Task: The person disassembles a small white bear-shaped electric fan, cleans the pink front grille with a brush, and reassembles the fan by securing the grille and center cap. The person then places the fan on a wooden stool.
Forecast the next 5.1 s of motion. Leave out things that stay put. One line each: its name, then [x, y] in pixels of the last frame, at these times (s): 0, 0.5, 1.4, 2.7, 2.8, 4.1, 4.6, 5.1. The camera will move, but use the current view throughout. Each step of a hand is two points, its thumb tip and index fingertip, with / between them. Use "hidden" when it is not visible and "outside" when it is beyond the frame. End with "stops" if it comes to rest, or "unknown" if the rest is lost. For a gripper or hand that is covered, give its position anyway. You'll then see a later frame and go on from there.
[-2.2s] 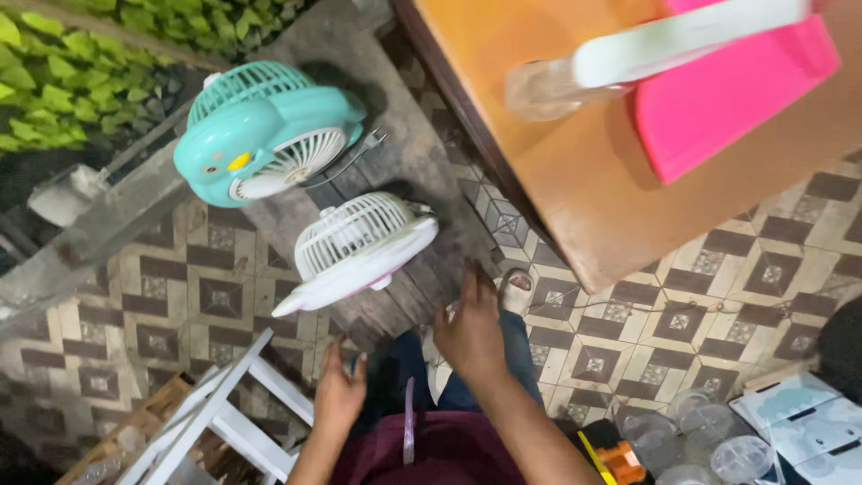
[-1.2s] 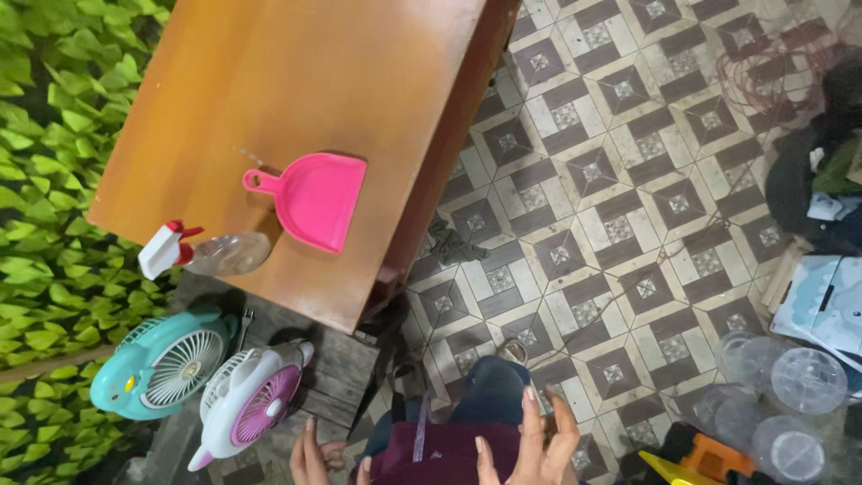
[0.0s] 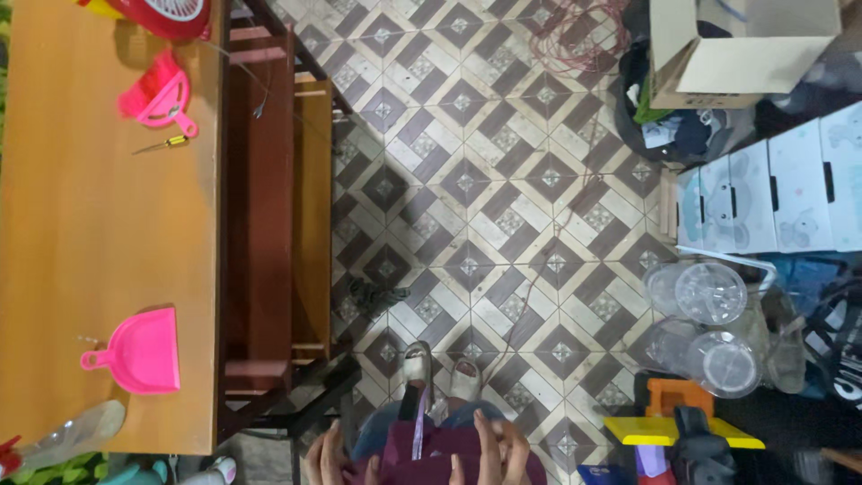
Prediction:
left hand: [374, 448]/[334, 428] [372, 400]/[344, 377] [355, 365]/[305, 339] [318, 263]/[287, 241] [317, 263]/[285, 242] [326, 260]/[301, 257] [325, 251]/[299, 237] [326, 234]/[284, 218]
right hand: [460, 458]/[483, 423] [468, 406]/[491, 373] [458, 346]/[490, 297] [378, 233]/[389, 195] [380, 233]/[393, 194] [382, 220]/[390, 186] [383, 212]/[392, 181] [379, 198]/[385, 155]

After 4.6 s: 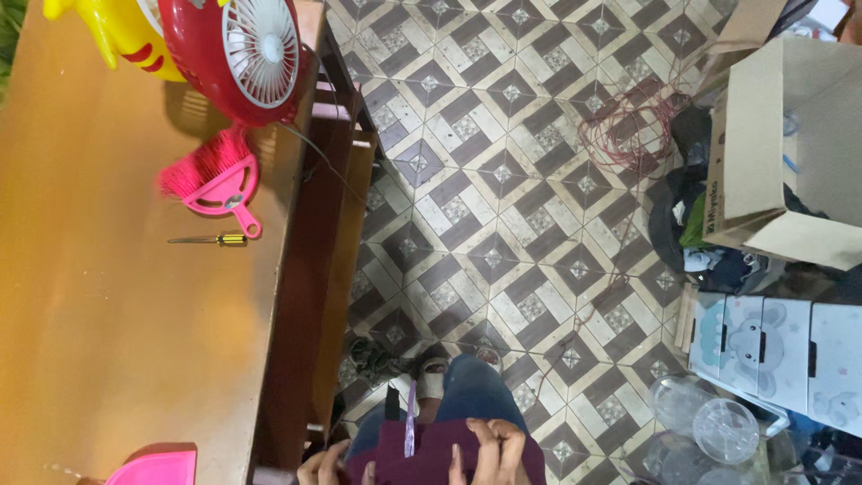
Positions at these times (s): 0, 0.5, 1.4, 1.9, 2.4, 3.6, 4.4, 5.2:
left hand: [370, 456]/[341, 440] [375, 441]/[327, 424] [389, 403]/[337, 389] [347, 409]/[274, 417] [266, 420]/[179, 440] [183, 455]/outside [97, 346]/[18, 346] [147, 75]/[61, 60]
right hand: [458, 443]/[475, 412] [457, 429]/[474, 389] [451, 346]/[446, 288] [401, 307]/[383, 236] [291, 284]/[250, 212] [169, 347]/[101, 291] [129, 201]/[75, 111] outside

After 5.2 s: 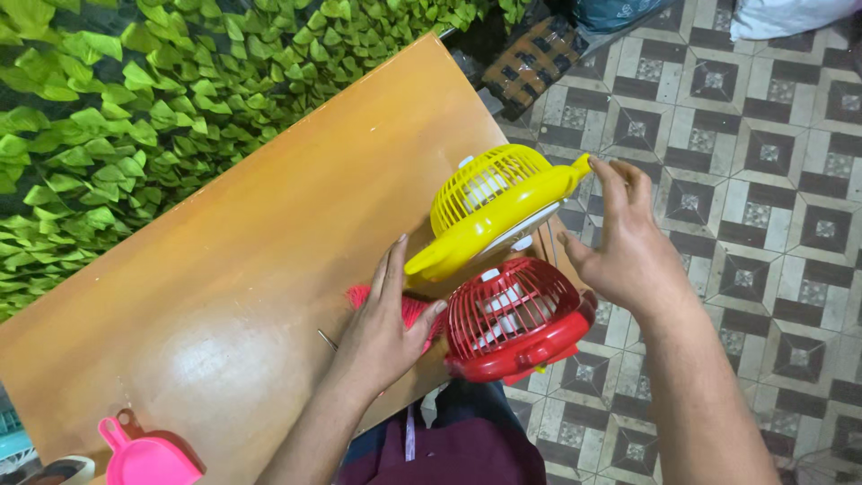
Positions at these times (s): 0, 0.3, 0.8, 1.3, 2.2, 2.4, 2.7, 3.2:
yellow character-shaped fan: [496, 209] [509, 208] [472, 195] [408, 212] [366, 221] [350, 226] [304, 227] [309, 229]
red bird-shaped fan: [517, 323] [517, 323] [517, 323] [517, 323] [492, 292] [519, 262] [527, 260] [537, 258]
left hand: [440, 306]/[396, 237] [453, 284]/[429, 237] [409, 269]/[386, 234] [351, 295]/[326, 260] [321, 309]/[288, 280] [302, 315]/[264, 288] [270, 318]/[224, 297] [288, 314]/[229, 297]
right hand: [565, 237]/[600, 157] [564, 227]/[592, 146] [537, 187]/[542, 136] [486, 223]/[496, 153] [532, 269]/[541, 227] [565, 244]/[578, 214] [575, 241]/[589, 213] [586, 241]/[598, 216]

